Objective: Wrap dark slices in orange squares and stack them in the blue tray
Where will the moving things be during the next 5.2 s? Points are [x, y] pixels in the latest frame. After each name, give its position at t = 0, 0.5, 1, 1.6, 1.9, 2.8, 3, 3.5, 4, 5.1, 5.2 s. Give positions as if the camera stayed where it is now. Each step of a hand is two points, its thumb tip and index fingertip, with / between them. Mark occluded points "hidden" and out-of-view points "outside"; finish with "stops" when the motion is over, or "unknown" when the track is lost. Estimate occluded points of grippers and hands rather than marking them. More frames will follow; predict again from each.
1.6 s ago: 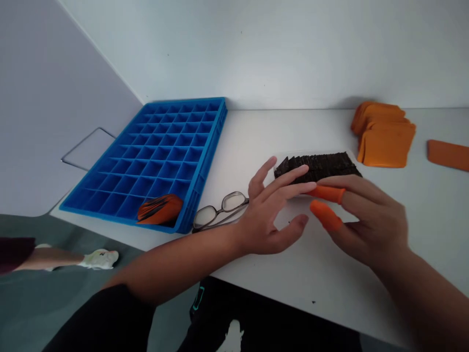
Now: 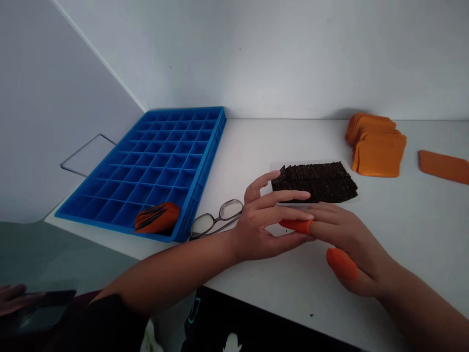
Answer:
left hand: [316, 237]/[311, 221] [319, 241]/[309, 220] [315, 246]/[315, 221] [319, 243]/[312, 219] [320, 242]/[312, 222] [319, 242]/[315, 219] [316, 235]/[312, 218] [314, 237]/[320, 215] [318, 241]/[326, 218] [310, 235]/[314, 220] [310, 236]/[314, 220]
right hand: [328, 263]/[295, 240] [354, 263]/[311, 243] [317, 256]/[305, 262] [339, 262]/[305, 251] [339, 261]/[297, 249] [359, 254]/[301, 245] [376, 250]/[317, 249] [319, 236]/[325, 254] [352, 246]/[332, 259] [318, 234]/[301, 257] [318, 234]/[302, 259]

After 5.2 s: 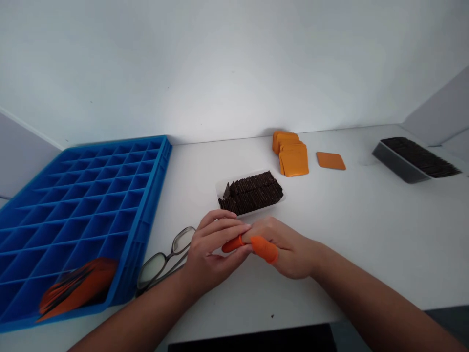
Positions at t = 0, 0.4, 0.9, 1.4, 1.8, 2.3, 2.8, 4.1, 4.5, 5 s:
orange square pouch: [295, 161] [295, 161] [295, 161] [295, 161] [295, 161] [295, 161] [295, 161] [295, 161] [295, 161] [310, 155]
left hand: [252, 244]/[251, 229] [252, 245]/[255, 226] [246, 240]/[243, 230] [249, 240]/[248, 227] [243, 240]/[245, 220] [236, 239]/[239, 223] [244, 244]/[237, 238] [249, 249]/[250, 250] [248, 249]/[248, 250] [249, 254]/[249, 255]
right hand: [245, 244]/[250, 268] [243, 254]/[259, 265] [247, 251]/[267, 256] [247, 247]/[270, 258] [256, 240]/[261, 265] [259, 236]/[266, 253] [286, 241]/[280, 251] [309, 164]/[286, 162] [290, 165]/[310, 155] [324, 150]/[325, 155]

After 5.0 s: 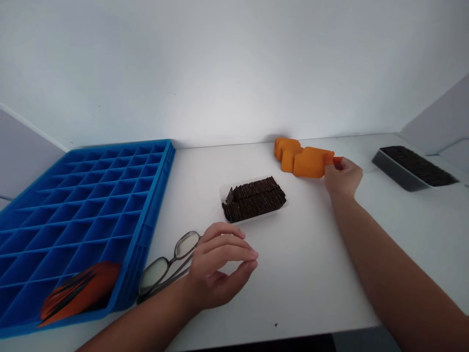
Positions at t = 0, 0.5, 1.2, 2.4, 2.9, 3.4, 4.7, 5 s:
orange square pouch: [311, 161] [333, 155] [237, 233] [244, 240] [227, 257] [226, 251] [225, 251] [224, 257]
left hand: [254, 260]/[254, 262] [240, 239]/[246, 240] [242, 236]/[241, 240] [263, 263]/[236, 213] [250, 254]/[251, 229] [241, 257]/[246, 226] [243, 258]/[248, 229] [244, 264]/[252, 233]
right hand: [325, 157]/[326, 162] [356, 144]/[340, 159] [257, 225]/[255, 233] [235, 253]/[271, 243] [244, 295]/[259, 245] [258, 335]/[234, 256] [238, 300]/[248, 252] [237, 301]/[242, 260]

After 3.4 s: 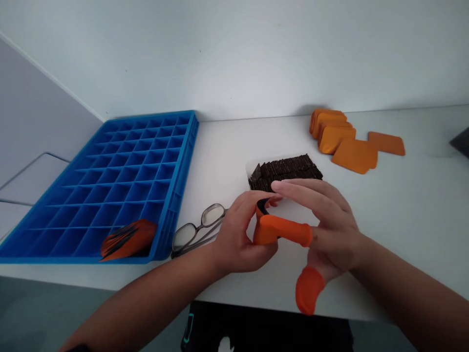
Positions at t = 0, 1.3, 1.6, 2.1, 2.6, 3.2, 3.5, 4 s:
orange square pouch: [265, 223] [265, 220] [263, 226] [260, 224] [262, 224] [256, 228] [257, 229] [268, 249]
left hand: [271, 232]/[282, 201] [272, 233]/[280, 205] [273, 239]/[285, 209] [271, 235]/[274, 212] [275, 235]/[269, 216] [271, 240]/[260, 225] [268, 241]/[259, 227] [277, 254]/[267, 250]
right hand: [293, 307]/[268, 230] [268, 270]/[280, 228] [267, 271]/[272, 234] [265, 282]/[272, 234] [262, 275]/[271, 234] [287, 286]/[268, 237] [284, 290]/[267, 238] [291, 161]/[288, 165]

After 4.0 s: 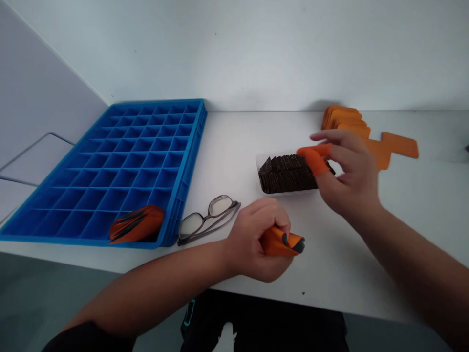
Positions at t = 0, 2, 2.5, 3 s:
orange square pouch: [281, 242] [271, 214] [270, 212] [278, 216]
dark rectangular slice: hidden hidden [315, 201] [293, 208]
left hand: [288, 247]/[281, 241] [284, 234]/[283, 191] [282, 234]/[281, 191] [291, 237]/[285, 195]

